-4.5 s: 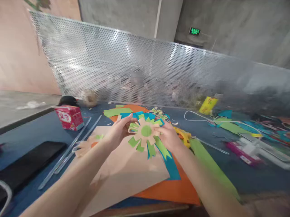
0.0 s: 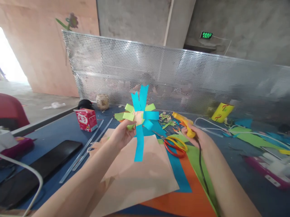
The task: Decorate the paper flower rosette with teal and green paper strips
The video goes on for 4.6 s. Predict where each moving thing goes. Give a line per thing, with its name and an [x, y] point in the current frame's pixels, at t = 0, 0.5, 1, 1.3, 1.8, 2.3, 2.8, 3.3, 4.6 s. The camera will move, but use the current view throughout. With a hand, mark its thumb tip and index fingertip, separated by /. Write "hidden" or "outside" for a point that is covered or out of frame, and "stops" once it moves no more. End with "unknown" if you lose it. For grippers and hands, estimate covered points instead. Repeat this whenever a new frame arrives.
yellow hot glue gun: [185, 124] [173, 122] [157, 134] [157, 135] [156, 135] [157, 134] [156, 135] [155, 136] [155, 133]
left hand: [136, 123]/[137, 117] [137, 121]/[135, 119] [136, 122]/[134, 122] [136, 123]/[134, 124] [137, 123]/[134, 125] [136, 122]/[134, 123] [135, 122]/[135, 121] [137, 124]/[135, 124] [135, 121]/[133, 120]
right hand: [187, 124]/[187, 122] [171, 132]/[174, 120] [159, 144]/[159, 127] [158, 144]/[156, 138] [157, 145]/[156, 141] [158, 143]/[158, 141] [159, 144]/[157, 140] [158, 145]/[157, 136] [160, 142]/[159, 138]

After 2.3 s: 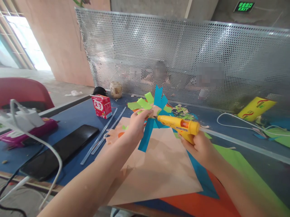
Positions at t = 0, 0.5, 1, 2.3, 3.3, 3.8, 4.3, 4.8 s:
green and teal paper flower rosette: [155, 111] [154, 111] [157, 112] [154, 110] [152, 111] [163, 115] [175, 128] [184, 122]
yellow hot glue gun: [182, 127] [182, 128] [182, 128] [186, 125] [212, 131] [257, 143] stops
left hand: [154, 111]/[151, 112] [153, 111]/[152, 110] [155, 113]/[152, 114] [153, 110]/[150, 109] [152, 111]/[152, 109] [161, 114]/[159, 114] [173, 125]/[165, 123] [163, 109]/[166, 112]
right hand: [180, 137]/[178, 134] [180, 138]/[177, 134] [179, 139]/[177, 129] [181, 136]/[179, 131] [209, 130]/[211, 136] [184, 126]/[188, 111] [191, 130]/[184, 121] [206, 127]/[198, 118]

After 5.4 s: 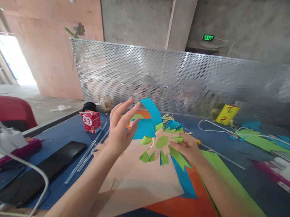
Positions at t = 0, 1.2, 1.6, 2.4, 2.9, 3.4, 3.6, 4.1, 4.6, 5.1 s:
green and teal paper flower rosette: [162, 142] [167, 143] [167, 143] [167, 142] [161, 135] [157, 135] [157, 136] [156, 136] [155, 139] [154, 142]
left hand: [139, 120]/[140, 107] [150, 146]/[158, 143] [151, 145]/[162, 140] [151, 144]/[160, 138] [147, 130]/[155, 117] [146, 122]/[151, 120] [146, 122]/[151, 123] [147, 123]/[149, 126] [146, 127]/[147, 126] [144, 132]/[145, 132]
right hand: [168, 142]/[167, 144] [185, 146]/[179, 137] [184, 146]/[179, 136] [181, 146]/[177, 136] [172, 139]/[170, 141] [165, 138]/[165, 141] [164, 139]/[164, 141] [163, 139]/[165, 143] [162, 142]/[163, 144] [161, 144]/[159, 144]

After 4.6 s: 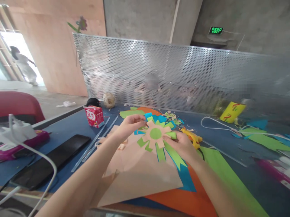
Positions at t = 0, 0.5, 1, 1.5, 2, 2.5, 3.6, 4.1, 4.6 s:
left hand: [147, 123]/[148, 122] [145, 127]/[146, 127] [144, 128]/[146, 129] [146, 123]/[148, 125] [148, 118]/[148, 119] [149, 119]/[148, 120] [153, 125]/[151, 117] [153, 125]/[149, 114] [152, 124]/[148, 115]

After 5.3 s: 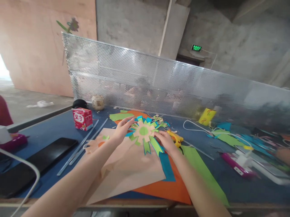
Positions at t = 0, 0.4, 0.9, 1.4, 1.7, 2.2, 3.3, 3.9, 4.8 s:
green and teal paper flower rosette: [144, 131] [141, 136] [141, 137] [148, 122] [147, 124] [149, 125] [148, 128] [144, 131] [144, 131]
left hand: [135, 119]/[136, 118] [135, 120]/[136, 123] [136, 123]/[135, 124] [142, 129]/[142, 125] [141, 128]/[141, 127] [143, 130]/[143, 130] [136, 181]/[146, 166] [136, 120]/[135, 120] [135, 121]/[134, 119]
right hand: [154, 132]/[153, 137] [151, 136]/[152, 141] [151, 136]/[152, 140] [156, 130]/[153, 130] [153, 132]/[151, 130] [154, 132]/[152, 131] [153, 134]/[152, 133] [150, 135]/[151, 135] [150, 135]/[150, 136]

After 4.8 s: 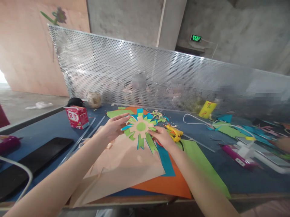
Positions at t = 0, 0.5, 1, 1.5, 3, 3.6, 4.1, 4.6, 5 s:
left hand: [130, 117]/[130, 114] [127, 113]/[127, 114] [132, 118]/[129, 112] [129, 117]/[127, 112] [130, 118]/[130, 115] [129, 117]/[132, 119] [129, 120]/[131, 118] [137, 129]/[138, 126] [139, 130]/[139, 128]
right hand: [148, 131]/[148, 132] [148, 130]/[148, 131] [148, 131]/[148, 132] [148, 131]/[148, 132] [146, 132]/[145, 133] [145, 132]/[143, 129] stops

